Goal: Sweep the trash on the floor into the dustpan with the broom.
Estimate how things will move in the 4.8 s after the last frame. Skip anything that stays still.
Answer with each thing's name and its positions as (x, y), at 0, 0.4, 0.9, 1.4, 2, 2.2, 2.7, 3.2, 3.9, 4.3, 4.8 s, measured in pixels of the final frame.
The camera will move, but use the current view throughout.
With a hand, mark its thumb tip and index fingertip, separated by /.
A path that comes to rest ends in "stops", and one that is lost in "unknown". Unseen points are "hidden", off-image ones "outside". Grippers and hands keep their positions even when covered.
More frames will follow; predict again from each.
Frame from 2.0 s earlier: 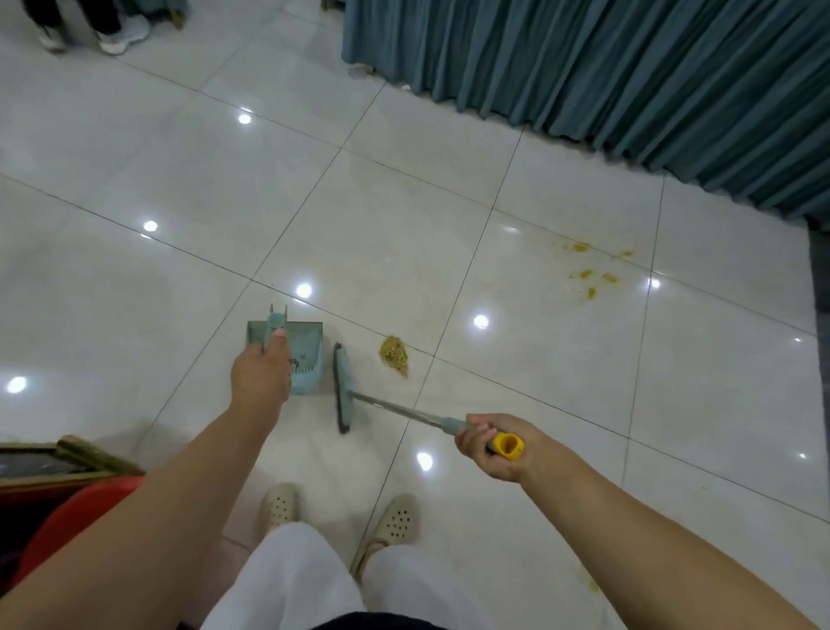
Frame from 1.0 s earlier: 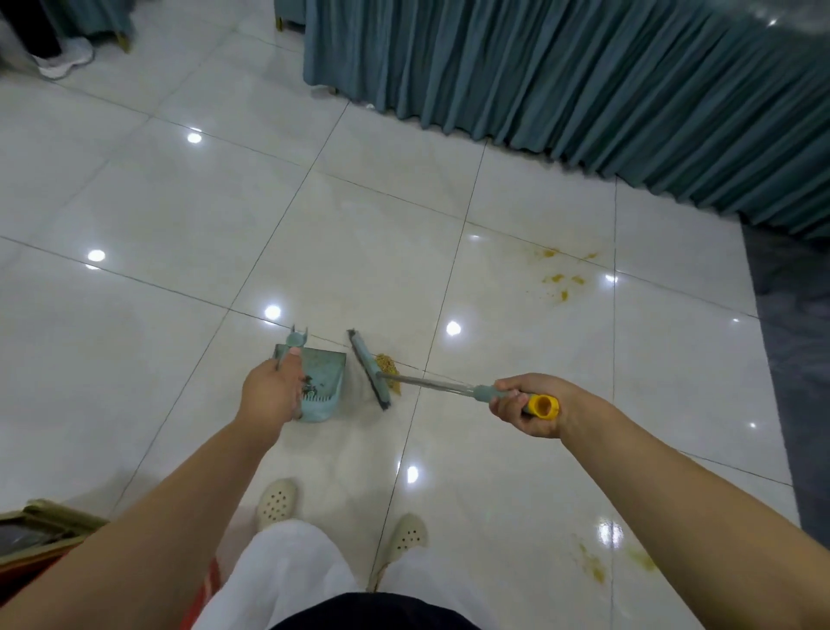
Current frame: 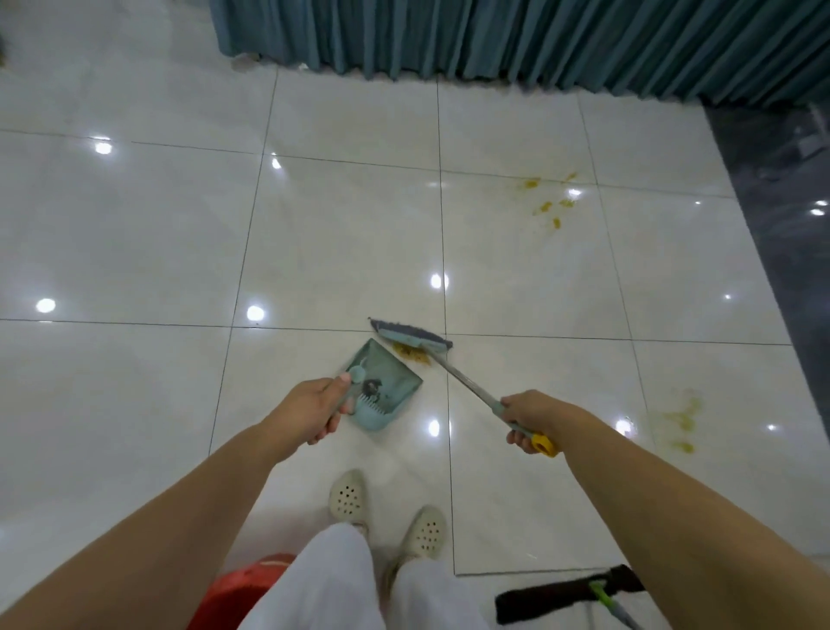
teal broom with yellow handle tip: (466, 381) (510, 386) (487, 426) (496, 414) (507, 424) (531, 433) (513, 388) (385, 394) (351, 436) (301, 431) (308, 370)
teal long-handled dustpan: (377, 384) (403, 410) (401, 420) (402, 437) (396, 440) (395, 432) (356, 391) (250, 315) (240, 342) (230, 352) (192, 323)
pile of yellow crumbs: (411, 352) (411, 352) (388, 378) (385, 383) (372, 385) (369, 378) (370, 368) (356, 359) (343, 366) (339, 368) (325, 364)
left hand: (349, 370)/(348, 410) (370, 377)/(368, 420) (360, 389)/(354, 417) (358, 391)/(349, 421) (356, 395)/(330, 434) (366, 384)/(337, 417) (329, 320)/(294, 343) (243, 255)/(206, 267) (236, 278)/(205, 288) (221, 286)/(188, 291) (176, 258)/(150, 266)
right hand: (506, 411)/(502, 412) (565, 422)/(554, 411) (528, 453)/(524, 456) (554, 440)/(539, 428) (565, 460)/(555, 457) (595, 465)/(584, 457) (555, 419)/(552, 422) (406, 437)/(404, 458) (351, 471)/(351, 487) (324, 488)/(325, 498) (311, 406)/(320, 413)

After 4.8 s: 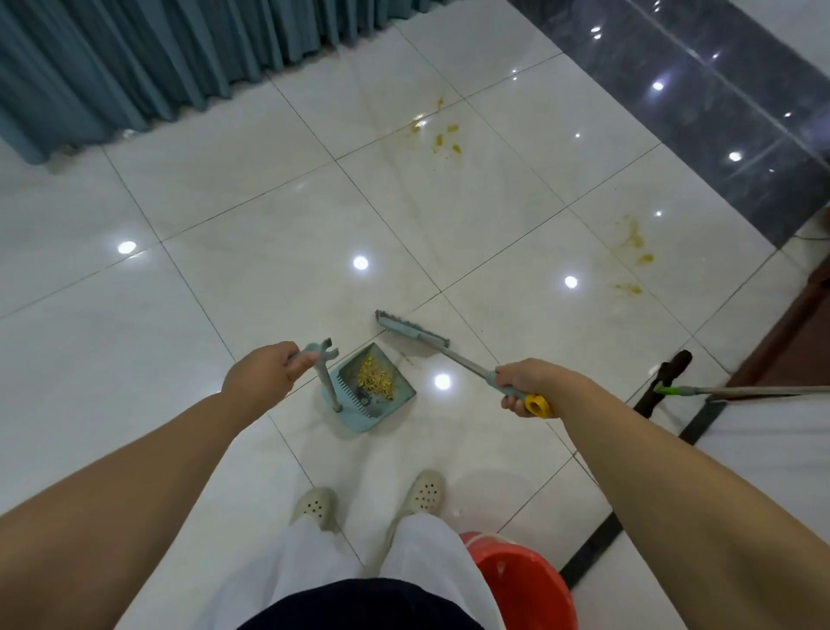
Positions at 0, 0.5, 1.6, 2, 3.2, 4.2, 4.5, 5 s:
teal broom with yellow handle tip: (464, 362) (446, 400) (408, 436) (354, 475) (351, 543) (456, 359) (426, 353) (366, 407)
teal long-handled dustpan: (362, 390) (313, 397) (287, 422) (253, 440) (201, 522) (336, 304) (339, 281) (275, 310)
pile of yellow crumbs: (375, 378) (323, 387) (298, 416) (266, 436) (214, 513) (344, 296) (349, 275) (287, 301)
left hand: (313, 348)/(286, 373) (285, 359)/(255, 384) (263, 374)/(237, 397) (239, 387)/(213, 409) (165, 460)/(132, 490) (287, 281)/(267, 303) (292, 262)/(274, 284) (219, 300)/(207, 325)
right hand: (497, 381)/(496, 384) (490, 433)/(496, 442) (449, 474)/(450, 488) (405, 511)/(407, 523) (389, 590)/(389, 604) (457, 382)/(453, 387) (427, 383)/(424, 393) (367, 450)/(366, 457)

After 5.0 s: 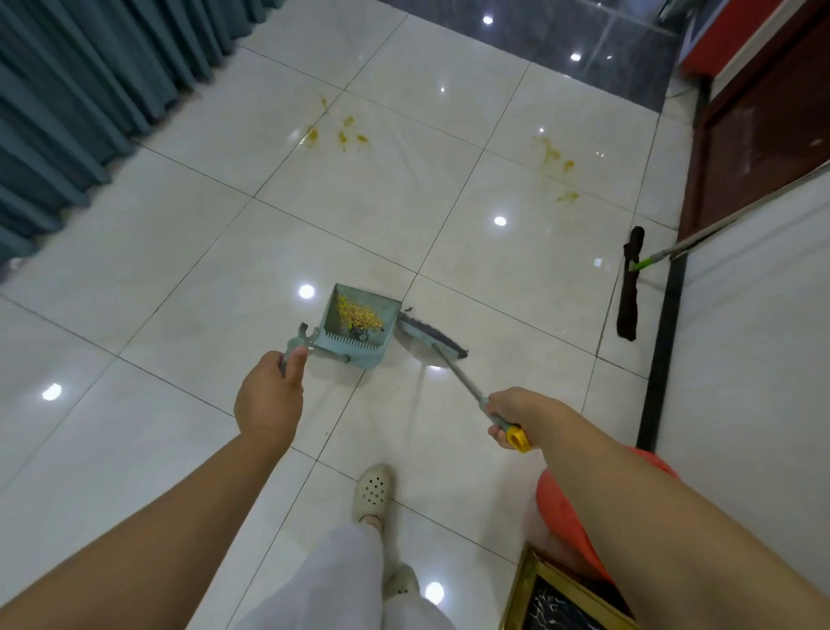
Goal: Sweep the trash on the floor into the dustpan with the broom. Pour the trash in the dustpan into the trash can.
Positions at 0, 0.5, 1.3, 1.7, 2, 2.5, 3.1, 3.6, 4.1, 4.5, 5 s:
teal broom with yellow handle tip: (464, 379) (437, 497) (408, 569) (393, 597) (348, 611) outside outside outside outside (445, 591) (634, 553)
teal long-handled dustpan: (350, 330) (301, 480) (202, 618) outside outside outside outside outside outside (303, 559) (508, 435)
pile of yellow crumbs: (357, 316) (307, 463) (211, 598) (181, 625) outside outside outside outside outside (314, 547) (523, 427)
left hand: (298, 344)/(290, 377) (222, 515)/(223, 544) outside outside outside (89, 629)/outside outside outside outside (284, 497)/(256, 536) (487, 376)/(433, 400)
right hand: (488, 414)/(490, 420) (476, 546)/(480, 552) (466, 627)/(465, 614) outside outside outside outside outside outside outside outside

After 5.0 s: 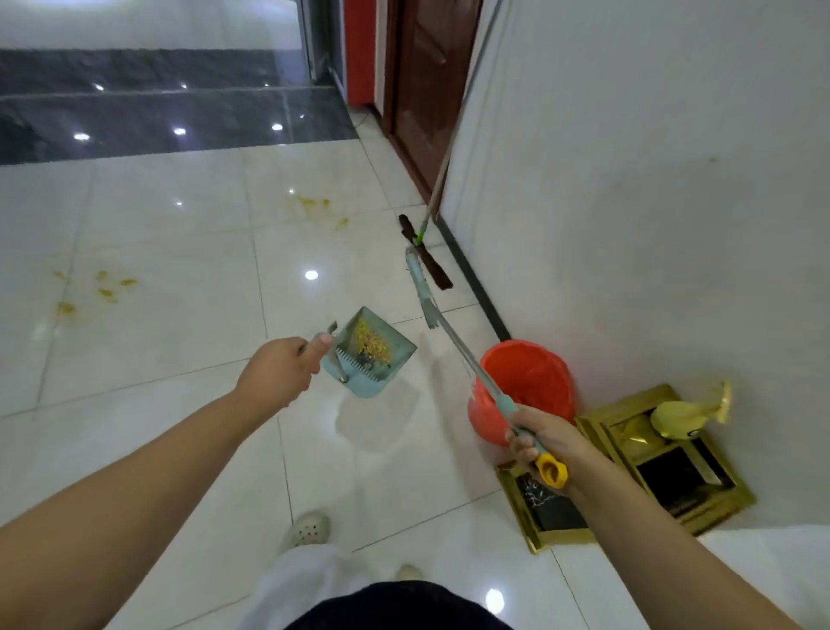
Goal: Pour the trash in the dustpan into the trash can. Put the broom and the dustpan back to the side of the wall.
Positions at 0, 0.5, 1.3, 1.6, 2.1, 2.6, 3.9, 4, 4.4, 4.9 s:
teal broom with yellow handle tip: (469, 360) (487, 325) (506, 404) (508, 417) (487, 453) (481, 444) (418, 342) (419, 326) (427, 306) (470, 231)
teal long-handled dustpan: (367, 353) (396, 265) (444, 295) (458, 314) (462, 339) (468, 325) (345, 275) (347, 277) (369, 267) (399, 245)
pile of yellow crumbs: (371, 343) (407, 258) (453, 303) (464, 326) (452, 364) hidden hidden hidden hidden hidden
left hand: (329, 329)/(314, 373) (341, 238)/(313, 263) (412, 314)/(395, 294) (414, 357)/(417, 331) (376, 390)/(386, 367) (351, 369)/(361, 350) (360, 206)/(327, 228) (354, 199)/(325, 228) (355, 168)/(334, 203) (396, 180)/(382, 211)
right hand: (504, 418)/(501, 415) (490, 403)/(486, 387) (490, 482)/(500, 484) (490, 499)/(496, 497) (464, 531)/(472, 526) (458, 517)/(469, 518) (416, 379)/(412, 382) (415, 361)/(414, 366) (421, 323)/(422, 320) (473, 250)/(477, 245)

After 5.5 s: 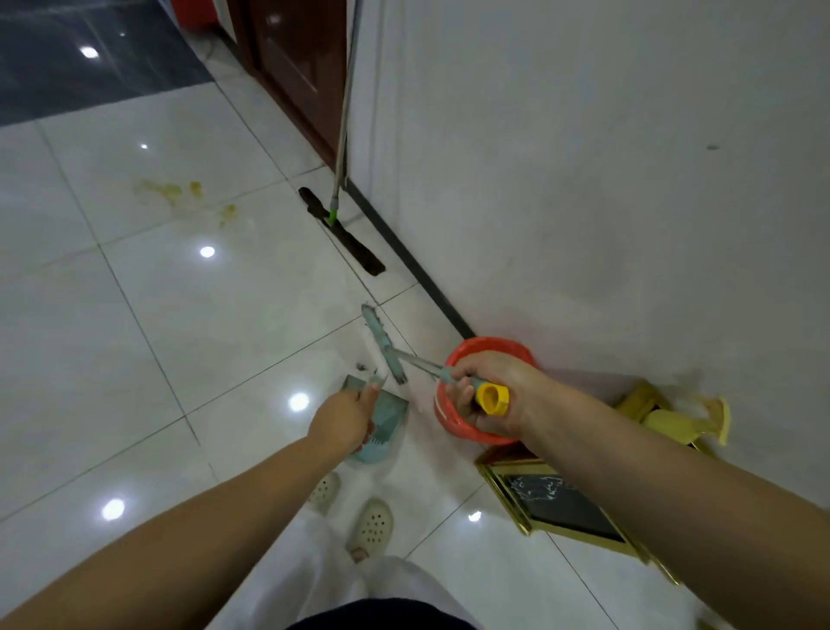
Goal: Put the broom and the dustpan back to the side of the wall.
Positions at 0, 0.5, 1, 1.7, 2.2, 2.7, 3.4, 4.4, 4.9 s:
teal broom with yellow handle tip: (423, 365) (410, 366) (401, 355) (363, 358) (351, 332) (361, 340) (347, 367) (402, 430) (496, 564)
teal long-handled dustpan: (379, 417) (368, 391) (340, 371) (323, 367) (312, 367) (309, 373) (323, 388) (356, 403) (411, 484)
left hand: (377, 376)/(369, 421) (390, 398)/(391, 427) (347, 366)/(345, 398) (343, 377)/(347, 397) (329, 359)/(334, 394) (322, 367)/(324, 398) (354, 383)/(363, 420) (411, 449)/(418, 463) (486, 541)/(491, 572)
right hand: (448, 380)/(444, 382) (437, 389)/(431, 396) (424, 379)/(428, 385) (392, 357)/(395, 366) (385, 326)/(387, 340) (389, 355)/(393, 360) (367, 362)/(368, 373) (411, 424)/(406, 436) (525, 568)/(503, 580)

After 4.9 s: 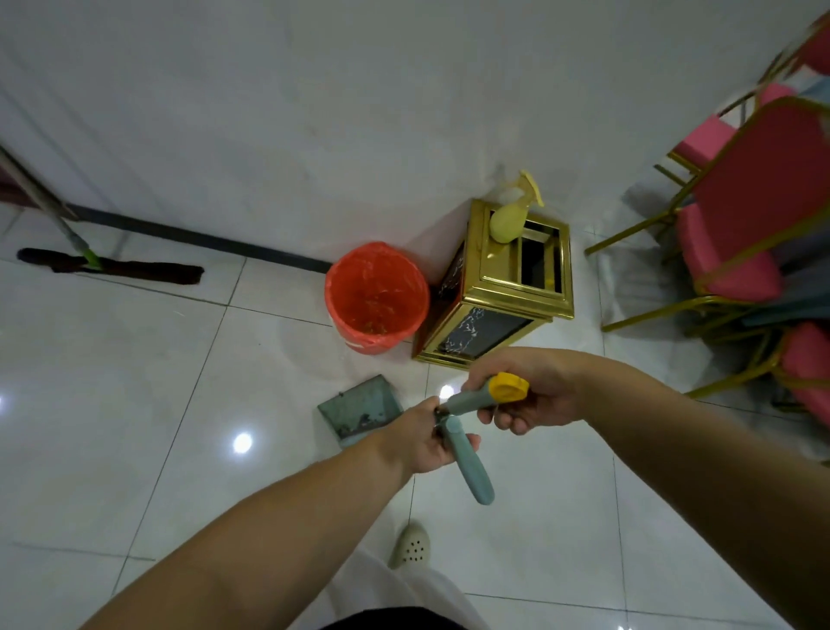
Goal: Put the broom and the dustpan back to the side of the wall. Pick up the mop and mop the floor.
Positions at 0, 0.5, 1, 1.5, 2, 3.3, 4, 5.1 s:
teal broom with yellow handle tip: (451, 407) (586, 442) (620, 456) (612, 494) (525, 491) hidden hidden hidden
teal long-handled dustpan: (362, 413) (471, 439) (496, 450) (556, 529) (445, 501) hidden hidden hidden
flat mop with green grip: (45, 208) (45, 208) (45, 208) (45, 208) (45, 208) (45, 208) (45, 208) outside
left hand: (441, 398)/(460, 414) (550, 431)/(561, 444) (544, 431)/(569, 461) (512, 400)/(535, 431) (308, 338)/(344, 355) outside outside outside
right hand: (467, 390)/(461, 411) (607, 422)/(611, 445) (663, 371)/(633, 400) (640, 381)/(643, 400) (380, 307)/(383, 314) outside outside outside

